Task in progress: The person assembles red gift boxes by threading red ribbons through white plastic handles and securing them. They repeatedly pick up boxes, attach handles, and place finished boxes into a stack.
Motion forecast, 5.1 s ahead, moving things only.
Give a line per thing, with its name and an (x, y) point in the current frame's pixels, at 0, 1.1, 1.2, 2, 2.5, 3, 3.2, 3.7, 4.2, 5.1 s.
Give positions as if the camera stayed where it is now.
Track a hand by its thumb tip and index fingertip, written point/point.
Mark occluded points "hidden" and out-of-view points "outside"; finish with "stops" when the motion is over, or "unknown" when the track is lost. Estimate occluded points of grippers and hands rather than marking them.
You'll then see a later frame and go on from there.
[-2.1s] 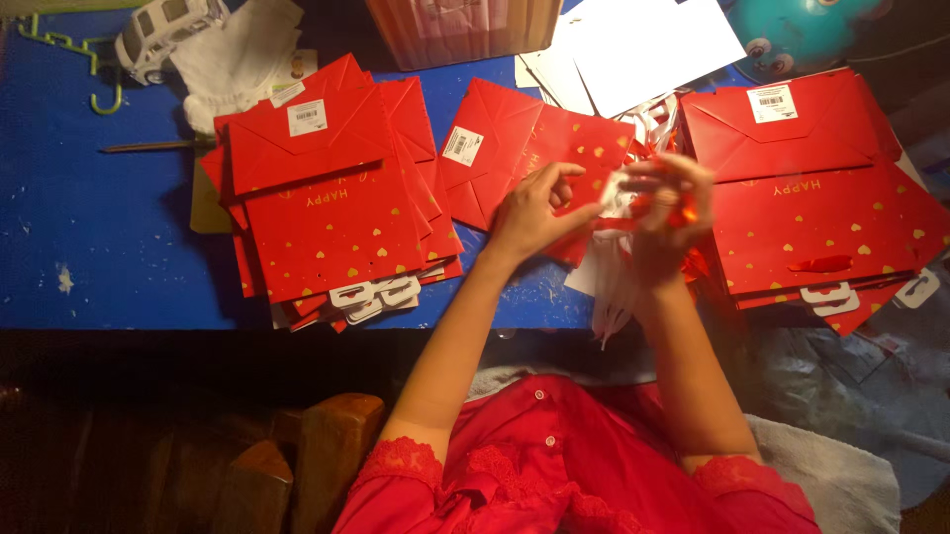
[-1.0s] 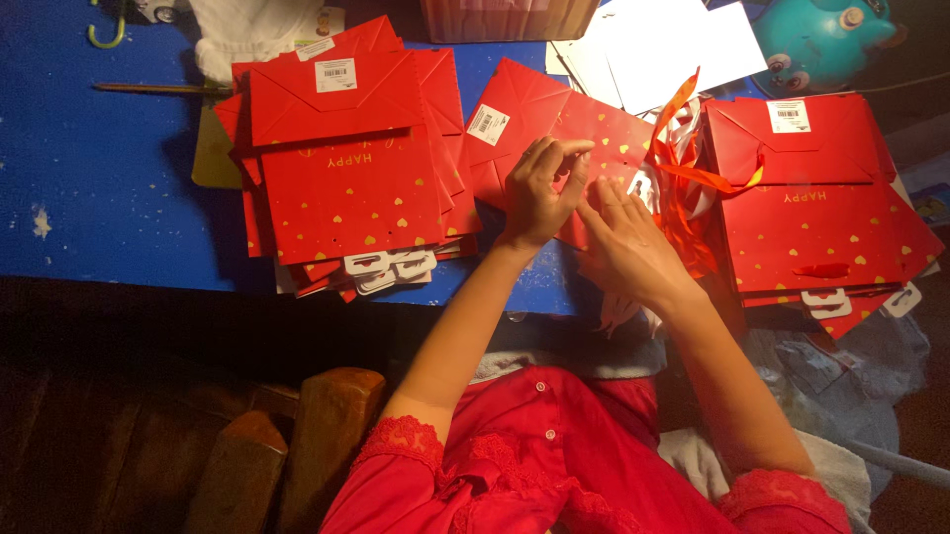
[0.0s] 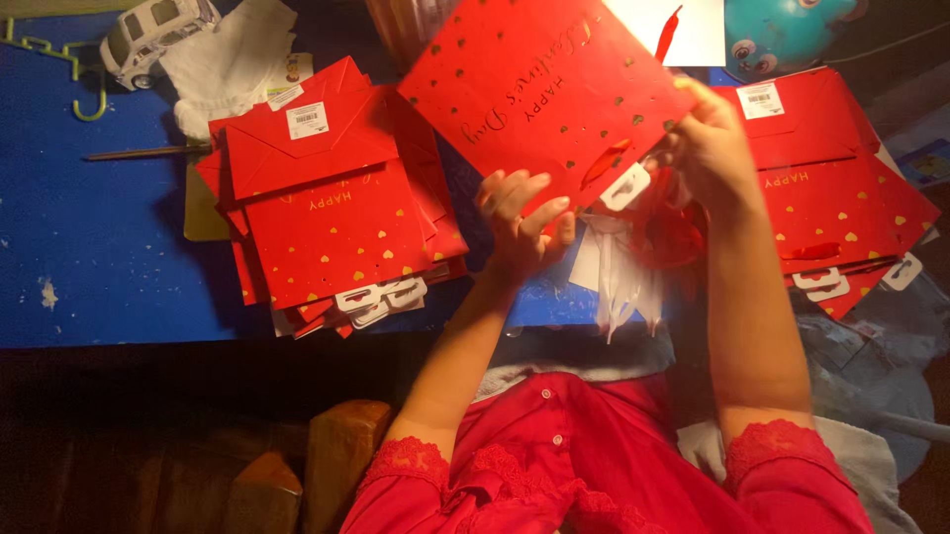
red gift bag with gold hearts: (546, 92) (489, 143) (488, 144) (496, 131) (507, 136) (509, 135) (509, 139) (517, 137) (515, 137) (504, 138)
red satin ribbon: (606, 162) (557, 143) (557, 145) (553, 141) (558, 150) (552, 165) (553, 165) (554, 160) (553, 139) (541, 152)
left hand: (569, 210)/(558, 200) (558, 144)/(546, 133) (558, 147)/(545, 142) (554, 130)/(545, 138) (567, 146)/(555, 141) (563, 131)/(563, 128) (563, 128)/(562, 131) (558, 125)/(558, 129) (548, 115)/(547, 116) (549, 123)/(550, 125)
right hand: (669, 99)/(657, 90) (567, 144)/(578, 112) (568, 145)/(576, 113) (590, 109)/(577, 102) (566, 141)/(571, 127) (578, 139)/(579, 138) (581, 139)/(576, 142) (576, 134)/(575, 128) (575, 130)/(573, 132) (586, 123)/(589, 117)

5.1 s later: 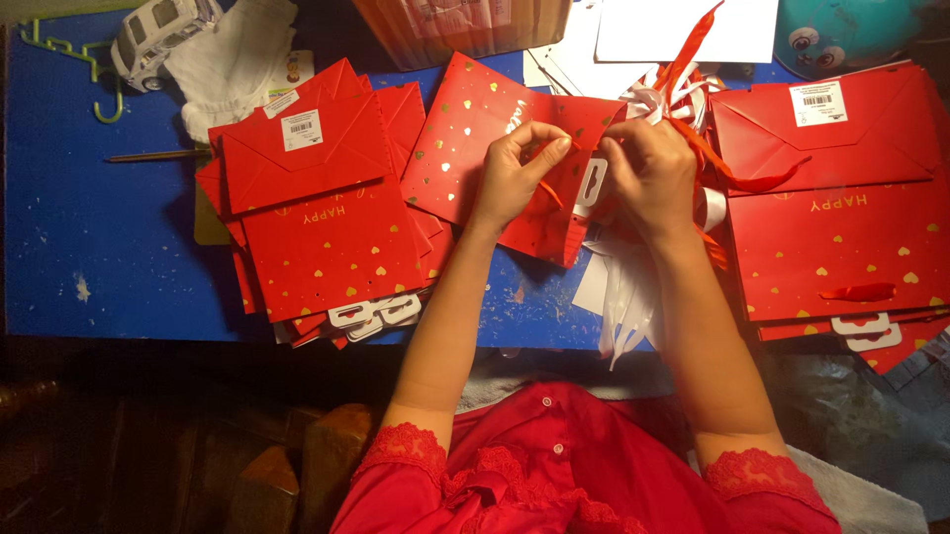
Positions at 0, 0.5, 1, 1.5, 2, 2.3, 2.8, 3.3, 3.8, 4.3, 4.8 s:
red satin ribbon: (552, 175) (555, 168) (556, 175) (556, 175) (555, 165) (554, 155) (550, 147) (550, 144) (546, 140) (547, 133) (540, 193)
left hand: (562, 143)/(564, 143) (576, 148)/(569, 127) (575, 146)/(571, 142) (568, 143)/(562, 140) (572, 144)/(568, 137) (559, 126)/(555, 124) (562, 129)/(557, 125) (574, 141)/(565, 139) (574, 137)/(564, 133) (578, 143)/(563, 138) (519, 124)/(469, 102)
right hand: (606, 145)/(611, 137) (596, 149)/(594, 139) (587, 169)/(592, 159) (591, 158)/(588, 143) (595, 150)/(590, 139) (594, 150)/(591, 141) (596, 152)/(592, 142) (596, 153)/(593, 143) (596, 153)/(594, 142) (595, 156)/(595, 146) (595, 154)/(600, 120)

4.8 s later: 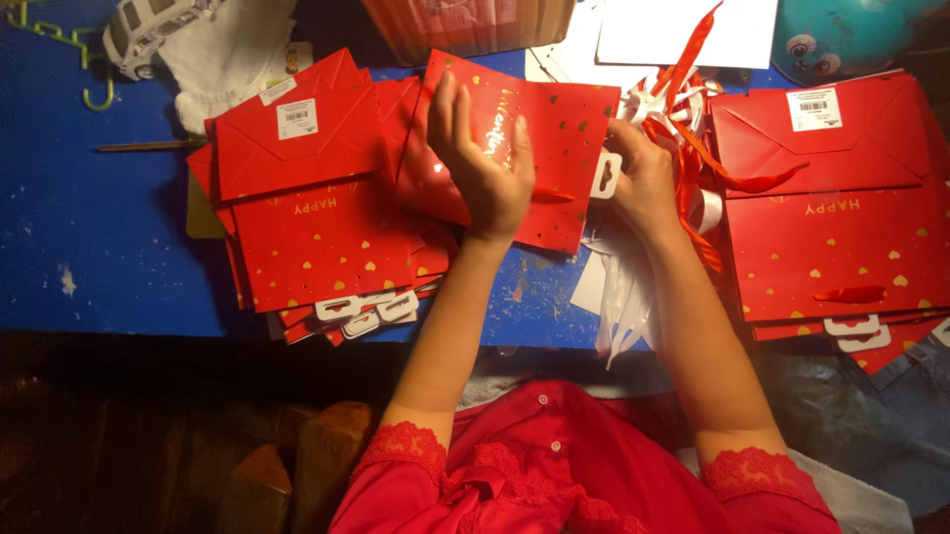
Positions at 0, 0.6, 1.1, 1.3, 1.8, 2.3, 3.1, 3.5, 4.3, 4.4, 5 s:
red satin ribbon: (534, 193) (464, 150) (465, 148) (464, 149) (466, 155) (470, 153) (481, 157) (490, 146) (581, 197) stops
left hand: (515, 122)/(465, 99) (578, 162)/(560, 113) (575, 150)/(561, 139) (575, 151)/(561, 141) (576, 145)/(560, 139) (579, 144)/(561, 140) (578, 137)/(559, 135) (578, 137)/(560, 134) (586, 160)/(563, 155) (587, 165)/(556, 167) (590, 165)/(560, 168)
right hand: (590, 155)/(594, 121) (591, 155)/(584, 149) (571, 183)/(574, 175) (581, 179)/(583, 173) (575, 182)/(578, 166) (584, 169)/(594, 161) (593, 158)/(606, 153) (575, 173)/(583, 160) (587, 166)/(597, 155) (591, 163)/(602, 154) (595, 163)/(606, 154)

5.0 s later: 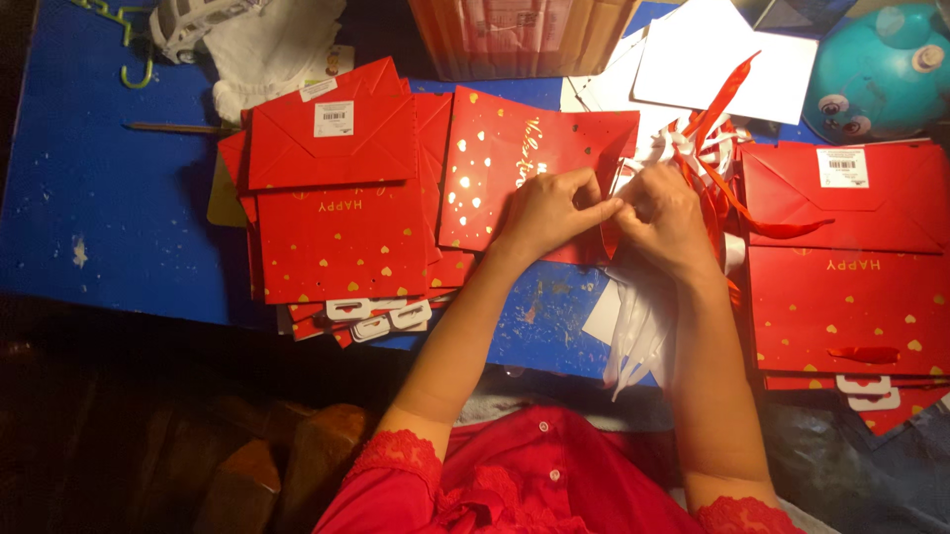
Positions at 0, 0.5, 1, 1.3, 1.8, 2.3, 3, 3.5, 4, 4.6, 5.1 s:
red gift bag with gold hearts: (537, 177) (536, 177) (539, 176) (540, 175) (537, 174) (535, 177) (533, 177) (537, 178) (538, 173) (515, 188) (551, 104)
red satin ribbon: (607, 237) (608, 238) (608, 236) (608, 238) (615, 218) (609, 216) (630, 228) (645, 262) (731, 211) (685, 222) (685, 222)
left hand: (616, 207)/(586, 206) (617, 207)/(582, 209) (619, 204)/(584, 208) (619, 204)/(583, 207) (610, 209)/(595, 210) (589, 221)/(592, 209) (593, 215)/(595, 206) (603, 190)/(593, 190) (598, 203)/(587, 152) (560, 253)/(570, 198) (529, 314)/(491, 289)
right hand: (620, 206)/(631, 198) (622, 212)/(631, 203) (620, 206)/(630, 199) (611, 214)/(624, 202) (610, 214)/(624, 200) (619, 210)/(616, 188) (634, 210)/(619, 204) (678, 190)/(662, 183) (697, 239)/(699, 217) (611, 226)/(630, 192) (554, 235)/(557, 210)

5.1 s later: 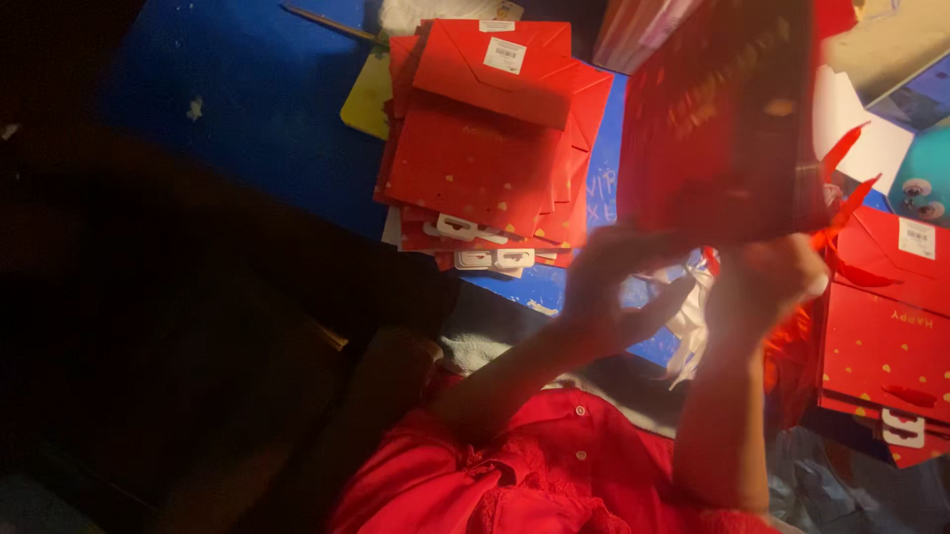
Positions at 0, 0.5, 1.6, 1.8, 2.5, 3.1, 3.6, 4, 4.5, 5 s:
red gift bag with gold hearts: (715, 119) (492, 148) stops
red gift bag with gold hearts: (898, 309) (898, 309) (898, 309) (898, 309) (883, 351) (923, 391) outside (715, 239) (692, 246) (683, 243)
left hand: (684, 282)/(680, 244) (606, 288)/(598, 275) (717, 342)/(746, 268) (730, 336)/(761, 268) (847, 428)/(879, 395) (890, 476)/(904, 460) (856, 444)/(907, 464) (705, 277)/(731, 277) (703, 208)/(724, 184) (688, 202)/(707, 180)
right hand: (713, 223)/(725, 202) (500, 279)/(490, 242) (779, 301)/(822, 281) (759, 357)/(787, 333) (913, 476)/(934, 470) outside (914, 481)/outside (819, 329)/(846, 301) (741, 260)/(740, 246) (706, 239)/(710, 240)

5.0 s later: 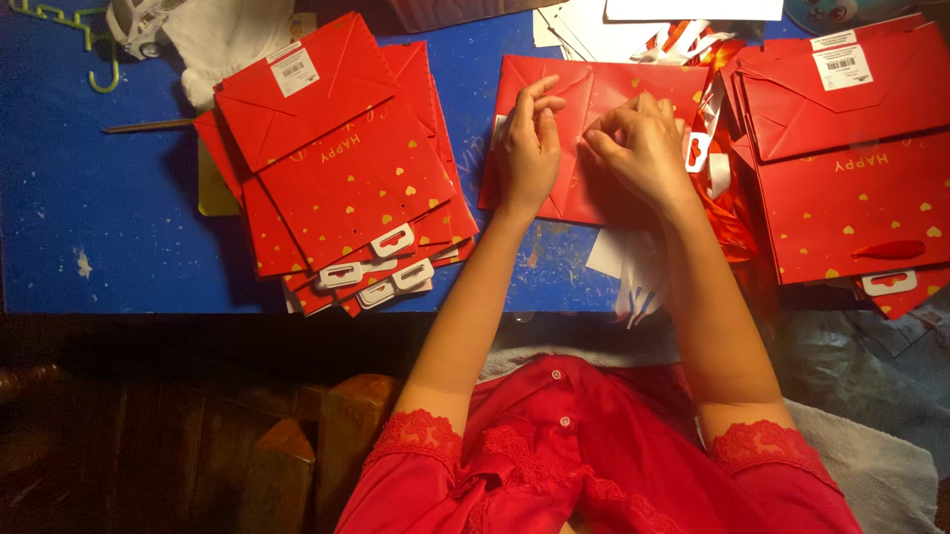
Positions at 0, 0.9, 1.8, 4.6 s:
left hand: (547, 110)/(551, 79) (555, 121)/(569, 104) (568, 124)/(577, 111) (560, 121)/(565, 111)
right hand: (588, 138)/(596, 135) (589, 142)/(593, 141) (642, 79)/(654, 54) unknown

